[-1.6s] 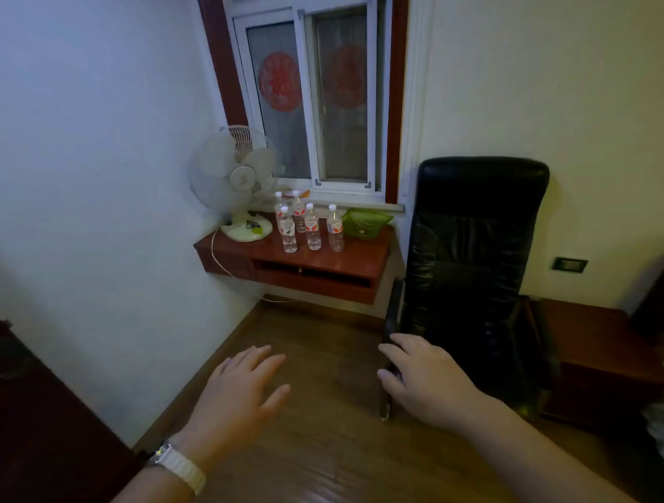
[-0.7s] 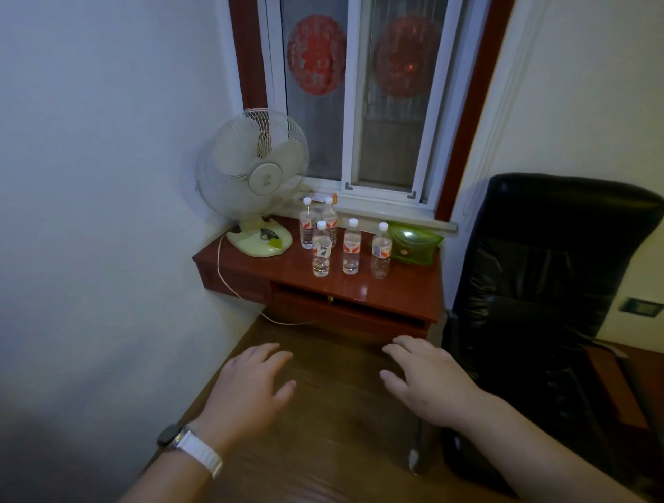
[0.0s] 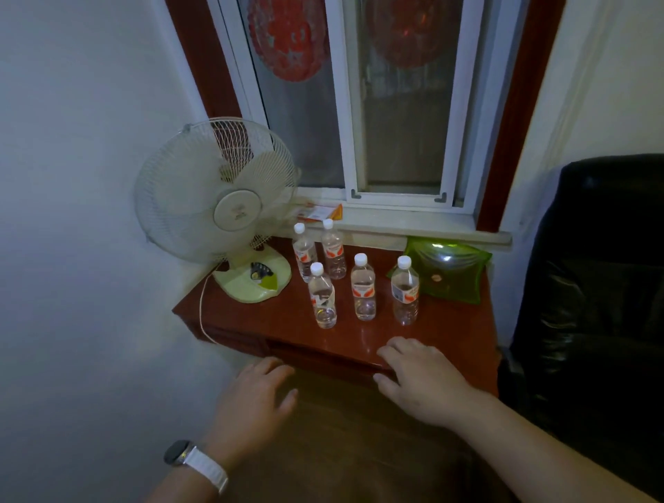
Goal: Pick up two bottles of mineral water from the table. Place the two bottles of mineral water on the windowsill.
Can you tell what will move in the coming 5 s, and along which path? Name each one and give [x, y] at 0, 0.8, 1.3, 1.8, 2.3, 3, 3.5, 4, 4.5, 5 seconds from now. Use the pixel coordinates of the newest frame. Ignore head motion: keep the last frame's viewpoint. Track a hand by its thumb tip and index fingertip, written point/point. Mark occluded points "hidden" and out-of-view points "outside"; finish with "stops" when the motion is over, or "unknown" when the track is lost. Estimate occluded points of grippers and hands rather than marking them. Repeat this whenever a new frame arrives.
clear water bottle with red-and-white label: [323, 298] [323, 298] [323, 298] [323, 293] [320, 284] [316, 264] [361, 283] [520, 420] outside hidden
clear water bottle with red-and-white label: [363, 288] [363, 288] [363, 288] [366, 284] [359, 280] [358, 272] [413, 318] outside hidden hidden
left hand: [301, 386]/[301, 359] [307, 312]/[308, 313] [312, 309]/[311, 307] [331, 306]/[324, 286] [331, 289]/[324, 282] [321, 272]/[320, 258] [364, 292]/[370, 279] [523, 433]/[540, 420] outside unknown
right hand: [371, 370]/[371, 345] [355, 311]/[361, 305] [351, 296]/[364, 296] [349, 300]/[371, 284] [344, 290]/[362, 278] [343, 277]/[363, 268] [391, 314]/[422, 308] outside unknown

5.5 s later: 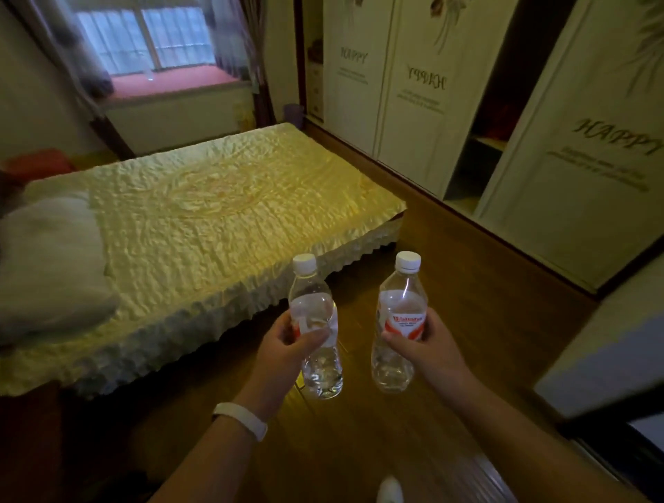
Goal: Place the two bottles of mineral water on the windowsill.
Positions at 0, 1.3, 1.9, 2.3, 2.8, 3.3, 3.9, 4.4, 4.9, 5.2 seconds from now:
clear water bottle with red-and-white label: [314, 328] [427, 151] [428, 104] [444, 98] [463, 77] [443, 73] [408, 61] [387, 52] [362, 48] [338, 48]
clear water bottle with red-and-white label: [400, 323] [465, 161] [472, 113] [483, 105] [495, 84] [468, 77] [430, 62] [403, 56] [378, 47] [355, 47]
left hand: [326, 334]/[321, 315] [433, 152]/[430, 149] [431, 106]/[433, 102] [447, 99]/[447, 96] [466, 78]/[465, 75] [449, 71]/[445, 73] [412, 60]/[408, 61] [390, 51]/[386, 53] [364, 49]/[362, 47] [340, 48]/[337, 47]
right hand: [384, 336]/[396, 311] [455, 162]/[464, 158] [462, 112]/[475, 112] [475, 103]/[486, 104] [489, 81]/[496, 82] [462, 78]/[469, 74] [426, 62]/[429, 61] [401, 54]/[400, 56] [377, 45]/[375, 50] [353, 46]/[353, 47]

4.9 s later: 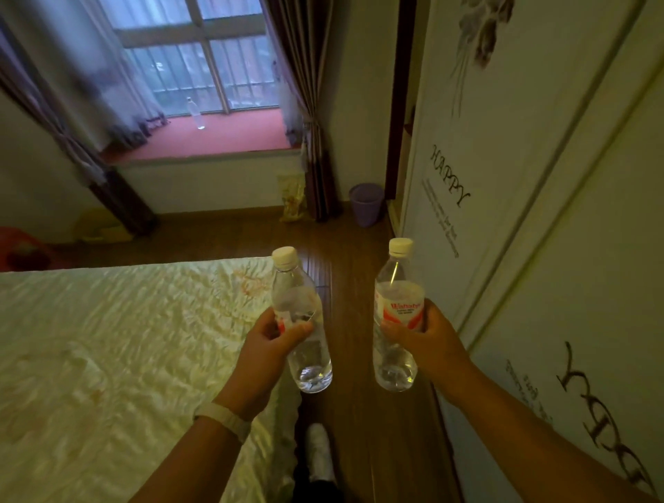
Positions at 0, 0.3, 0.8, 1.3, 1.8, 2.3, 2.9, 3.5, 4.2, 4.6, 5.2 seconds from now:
clear water bottle with red-and-white label: [300, 320] [270, 253] [271, 185] [295, 138] [291, 126] [260, 101] [225, 94] [202, 88] [136, 90] [128, 91] [133, 83]
clear water bottle with red-and-white label: [398, 315] [342, 238] [325, 168] [333, 130] [322, 112] [289, 89] [256, 81] [227, 79] [164, 82] [153, 78] [155, 76]
left hand: [307, 327]/[306, 311] [275, 254]/[275, 244] [276, 181]/[275, 180] [299, 135]/[297, 135] [295, 121]/[291, 123] [264, 97]/[260, 98] [229, 87]/[224, 89] [206, 81]/[201, 84] [140, 84]/[137, 86] [130, 86]/[129, 88] [136, 78]/[135, 82]
right hand: [379, 323]/[397, 304] [335, 249]/[350, 237] [320, 182]/[334, 173] [326, 139]/[335, 132] [317, 121]/[323, 114] [286, 97]/[289, 93] [252, 84]/[254, 84] [224, 80]/[223, 82] [162, 86]/[163, 85] [152, 84]/[153, 82] [153, 80]/[155, 79]

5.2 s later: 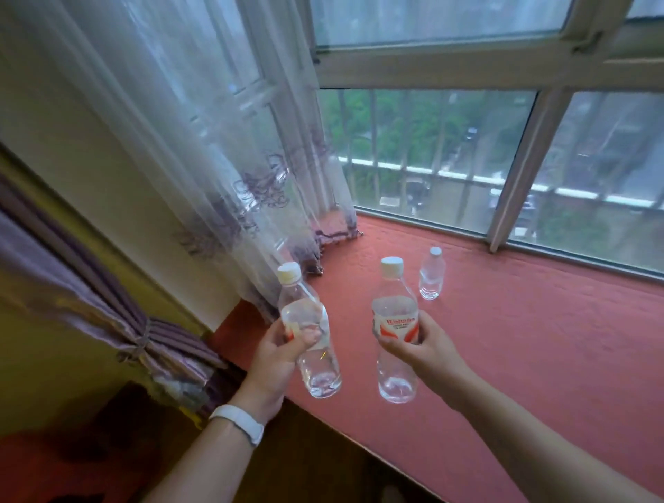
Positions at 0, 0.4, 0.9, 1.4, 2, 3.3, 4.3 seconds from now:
clear water bottle with red-and-white label: [308, 331] [358, 300] [404, 290] [394, 289] [378, 293] [361, 265] hidden
clear water bottle with red-and-white label: [395, 330] [444, 308] [464, 303] [440, 295] [415, 296] [391, 273] hidden
left hand: [320, 337]/[314, 320] [371, 308]/[364, 293] [408, 304]/[403, 284] [403, 300]/[392, 283] [387, 303]/[375, 291] [375, 283]/[388, 270] unknown
right hand: [379, 341]/[388, 320] [425, 320]/[438, 303] [446, 324]/[468, 312] [425, 309]/[445, 303] [401, 307]/[422, 301] [443, 318]/[466, 308] unknown

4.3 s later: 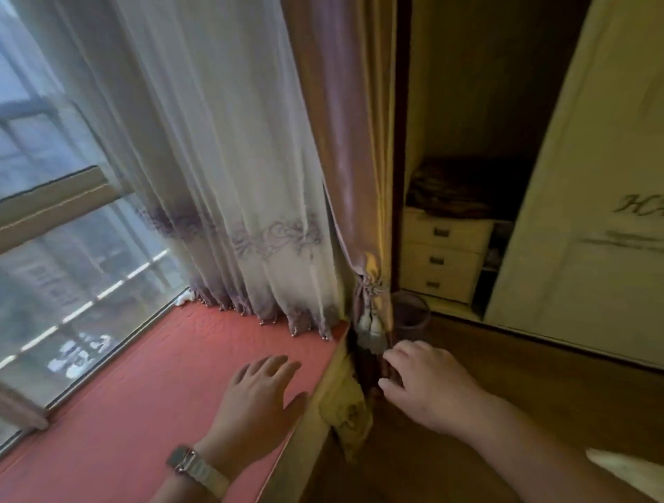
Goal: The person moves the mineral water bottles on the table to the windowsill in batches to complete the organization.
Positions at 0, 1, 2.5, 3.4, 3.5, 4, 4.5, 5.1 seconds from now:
left hand: [310, 388]/[306, 351] [464, 241]/[470, 232] outside outside outside outside outside unknown
right hand: [375, 373]/[380, 349] [510, 249]/[523, 248] outside outside outside outside unknown

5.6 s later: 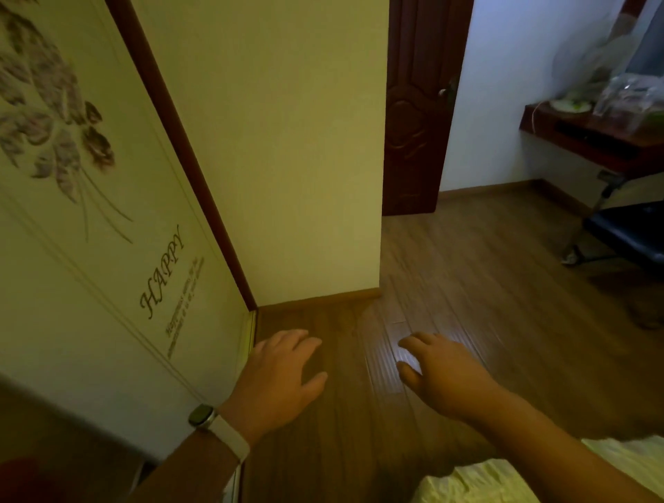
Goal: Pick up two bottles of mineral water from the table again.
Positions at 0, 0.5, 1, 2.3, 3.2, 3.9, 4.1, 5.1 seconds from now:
left hand: [327, 367]/[322, 331] [321, 265]/[323, 250] [367, 215]/[373, 211] [532, 140]/[533, 149] [579, 117]/[582, 113] [590, 102]/[588, 102] [584, 102]/[583, 103] [599, 91]/[601, 92]
right hand: [394, 361]/[392, 337] [363, 273]/[370, 262] [398, 221]/[409, 218] [554, 159]/[560, 164] [600, 124]/[605, 126] [612, 102]/[614, 104] [603, 105]/[604, 108] [620, 95]/[624, 98]

